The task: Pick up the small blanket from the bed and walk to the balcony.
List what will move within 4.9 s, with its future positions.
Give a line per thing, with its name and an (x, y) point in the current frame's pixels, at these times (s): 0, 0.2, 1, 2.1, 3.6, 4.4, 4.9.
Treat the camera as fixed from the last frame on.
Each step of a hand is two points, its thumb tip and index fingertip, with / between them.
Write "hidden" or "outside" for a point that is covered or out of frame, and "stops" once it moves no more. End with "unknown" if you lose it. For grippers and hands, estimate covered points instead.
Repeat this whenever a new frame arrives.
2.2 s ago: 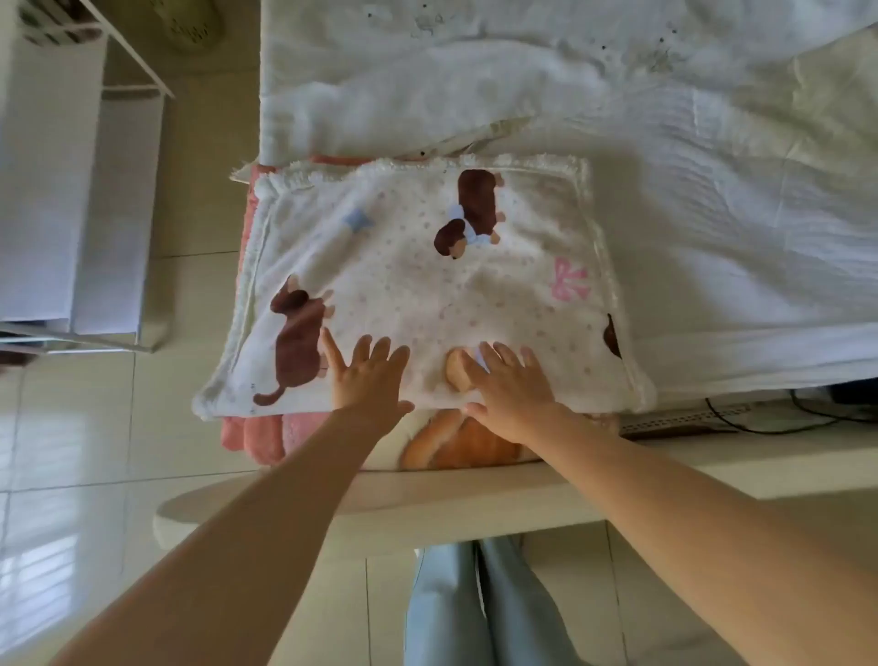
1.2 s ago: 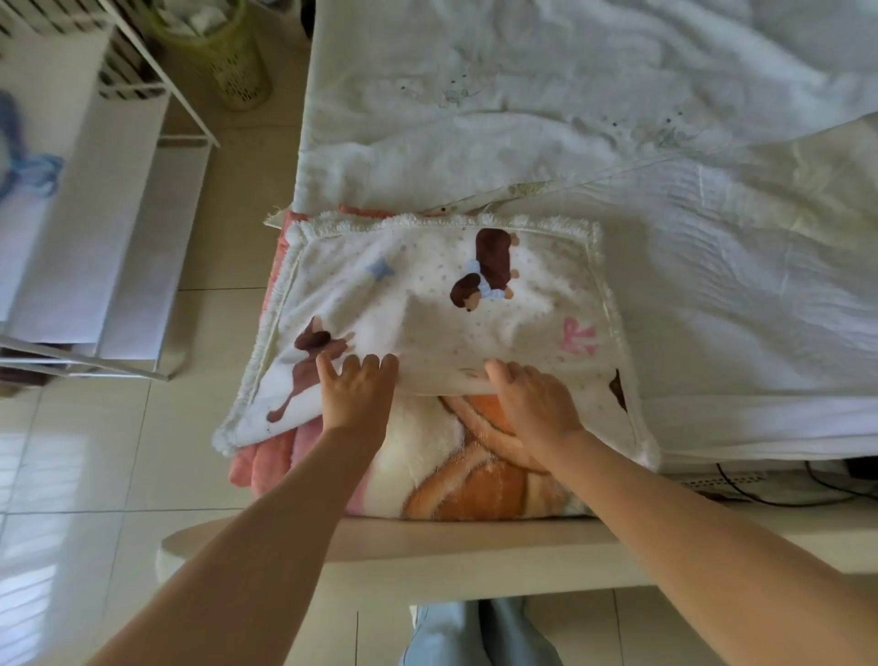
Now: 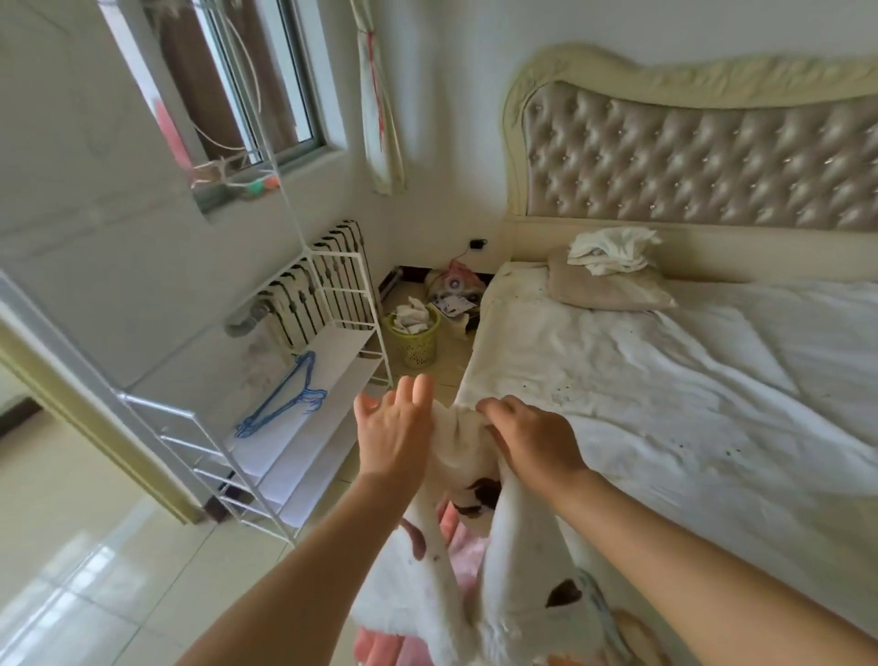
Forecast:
small white dog-print blanket: (473, 529) (414, 517) outside outside outside outside outside
left hand: (406, 419)/(423, 390) (335, 412)/(352, 392) outside outside outside outside unknown
right hand: (496, 420)/(482, 407) (408, 400)/(403, 389) outside outside outside outside unknown

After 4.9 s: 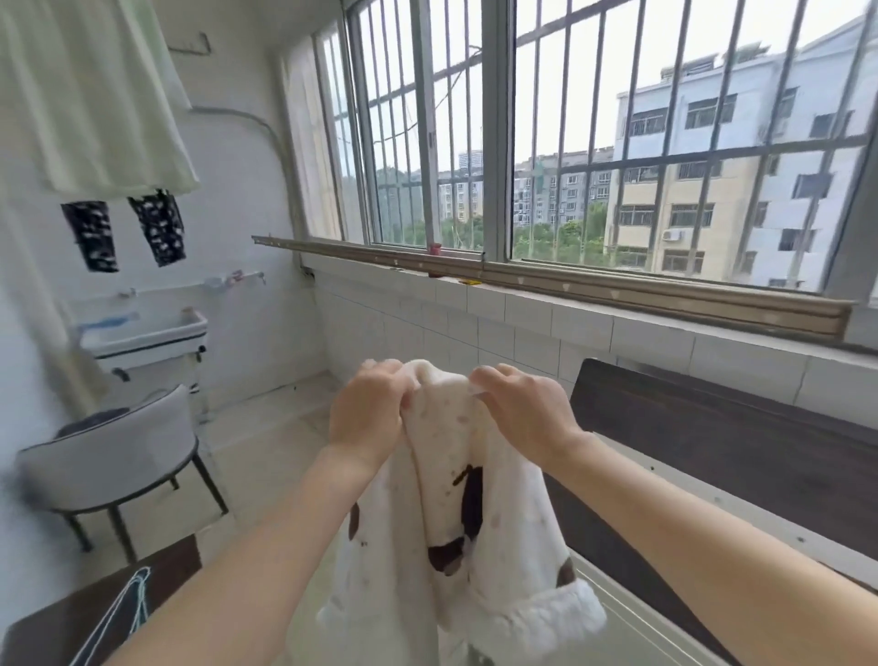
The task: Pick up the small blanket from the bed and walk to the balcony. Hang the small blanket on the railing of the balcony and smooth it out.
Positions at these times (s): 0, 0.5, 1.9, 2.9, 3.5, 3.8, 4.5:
small white dog-print blanket: (450, 519) (417, 425) (368, 297) (396, 263) (412, 255) (424, 262) (440, 270)
left hand: (389, 395)/(403, 399) (369, 340)/(380, 334) (368, 261)/(358, 232) (393, 232)/(390, 206) (412, 227)/(407, 198) (422, 230)/(423, 205) (439, 236)/(449, 227)
right hand: (481, 385)/(474, 383) (432, 335)/(432, 337) (409, 245)/(403, 239) (423, 222)/(421, 211) (426, 218)/(431, 194) (438, 228)/(452, 213) (445, 246)/(461, 246)

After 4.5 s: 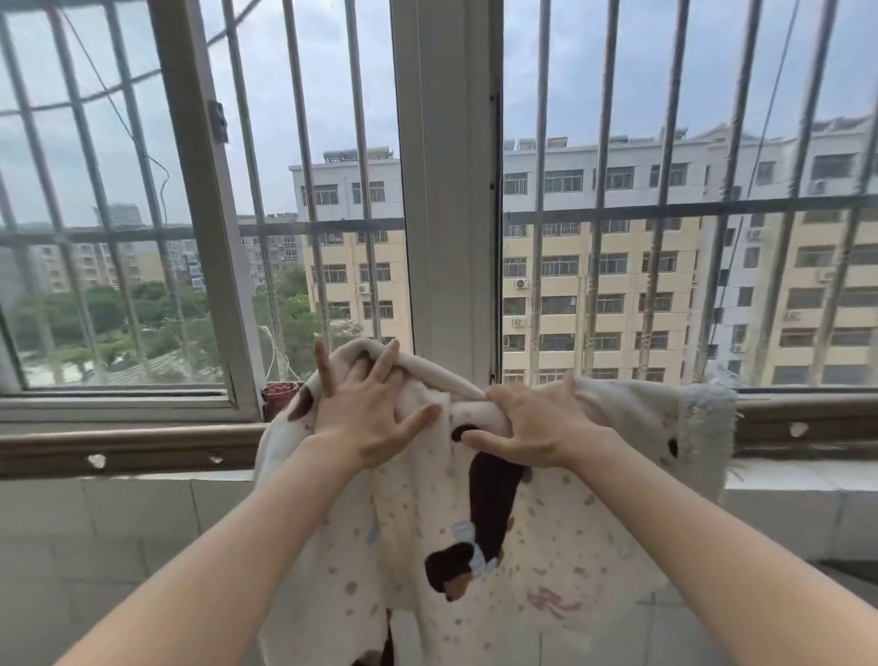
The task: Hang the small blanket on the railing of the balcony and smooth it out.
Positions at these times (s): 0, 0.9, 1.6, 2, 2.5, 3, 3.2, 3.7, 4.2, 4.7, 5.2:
small white dog-print blanket: (466, 515) (400, 569) (363, 595) (375, 582) (388, 570) (380, 561) (367, 566) (356, 569) (283, 594) (271, 601) (316, 598)
left hand: (438, 400)/(409, 354) (366, 438)/(341, 416) (210, 511)/(227, 385) (221, 391)/(250, 382) (249, 385)/(247, 405) (155, 417)/(187, 406) (162, 399)/(185, 387) (216, 400)/(197, 403) (157, 489)/(139, 461) (56, 401)/(100, 391) (318, 489)/(310, 404)
right hand: (464, 430)/(487, 409) (354, 470)/(379, 435) (343, 462)/(356, 437) (356, 453)/(378, 441) (376, 449)/(399, 432) (383, 447)/(400, 433) (382, 447)/(404, 438) (392, 430)/(416, 452) (258, 456)/(298, 452) (260, 439)/(306, 458) (305, 448)/(338, 428)

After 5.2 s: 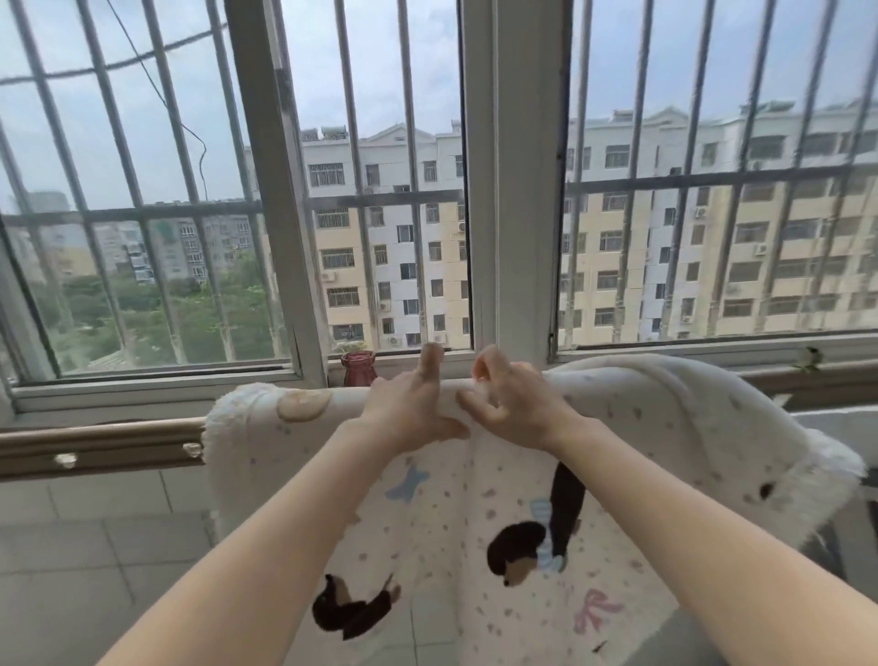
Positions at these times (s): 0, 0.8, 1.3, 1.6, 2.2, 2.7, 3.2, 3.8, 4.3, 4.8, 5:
small white dog-print blanket: (487, 515) (528, 517) (549, 498) (529, 506) (546, 514) (557, 529) (566, 528) (554, 507) (538, 510) (532, 504) (527, 496)
left hand: (466, 427)/(441, 355) (480, 403)/(473, 394) (592, 405)/(585, 370) (554, 367)/(542, 376) (595, 390)/(554, 404) (625, 392)/(579, 384) (622, 389)/(578, 382) (604, 346)/(583, 394) (584, 388)/(566, 395) (583, 365)/(537, 354) (602, 384)/(541, 337)
right hand: (457, 390)/(477, 373) (713, 387)/(657, 349) (658, 307)/(637, 312) (651, 338)/(664, 358) (666, 416)/(661, 379) (778, 458)/(769, 375) (775, 412)/(800, 400) (610, 368)/(624, 268) (589, 372)/(591, 340) (585, 390)/(589, 377) (585, 326)/(600, 327)

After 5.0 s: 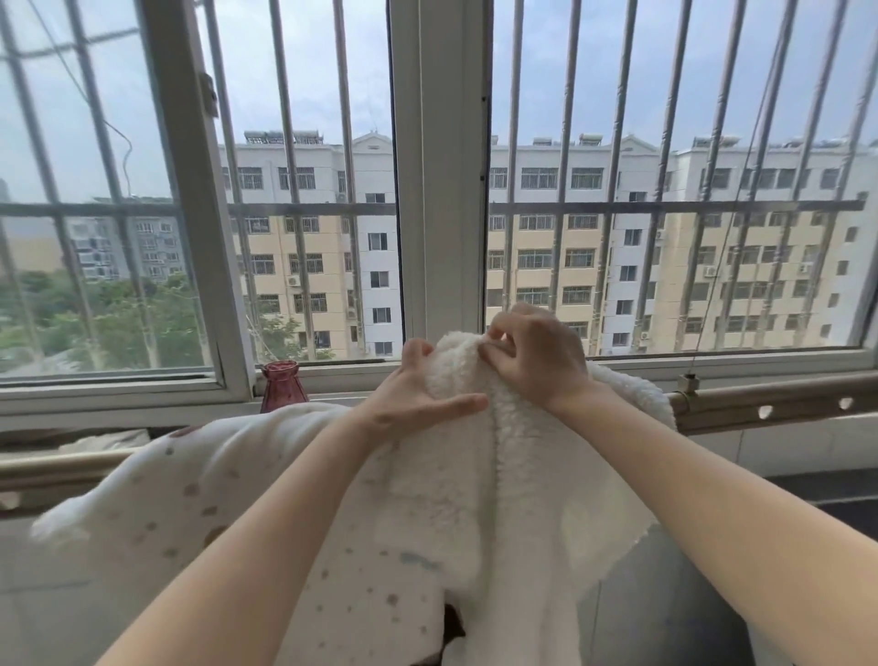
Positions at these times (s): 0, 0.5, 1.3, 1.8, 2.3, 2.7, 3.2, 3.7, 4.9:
small white dog-print blanket: (412, 508) (409, 522) (403, 508) (412, 517) (389, 495) (370, 487) (368, 489) (357, 466) (348, 490)
left hand: (484, 399)/(439, 352) (428, 387)/(437, 376) (403, 313)/(398, 366) (476, 432)/(438, 385) (363, 343)/(395, 342) (341, 340)/(342, 331) (323, 376)/(340, 318) (279, 320)/(279, 290) (218, 347)/(247, 332)
right hand: (479, 342)/(494, 344) (486, 412)/(472, 367) (468, 342)/(490, 345) (465, 354)/(486, 355) (424, 412)/(421, 319) (368, 341)/(407, 360) (348, 307)/(386, 326) (284, 394)/(305, 285) (327, 351)/(357, 358)

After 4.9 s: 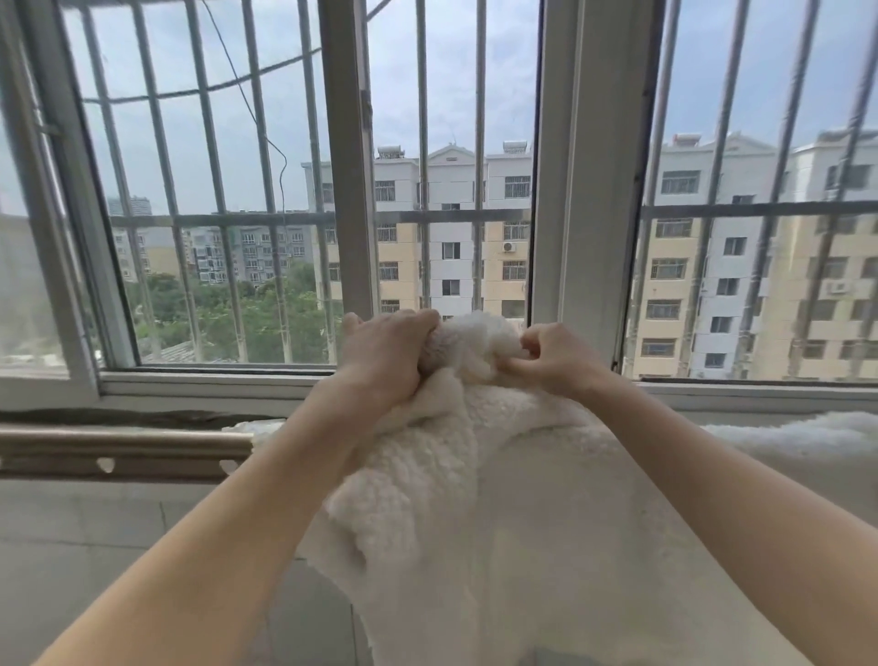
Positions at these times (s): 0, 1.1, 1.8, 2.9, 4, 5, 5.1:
small white dog-print blanket: (528, 508) (453, 587) outside outside outside outside outside
left hand: (404, 349)/(431, 335) (433, 483)/(402, 441) (465, 499)/(473, 448) (394, 573)/(415, 569) (484, 478)/(499, 477) (618, 508)/(619, 460) (634, 514)/(629, 465)
right hand: (493, 358)/(526, 367) (403, 397)/(438, 407) (535, 513)/(538, 464) (543, 597)/(542, 588) (647, 565)/(671, 576) (761, 539)/(761, 524) (836, 527)/(814, 487)

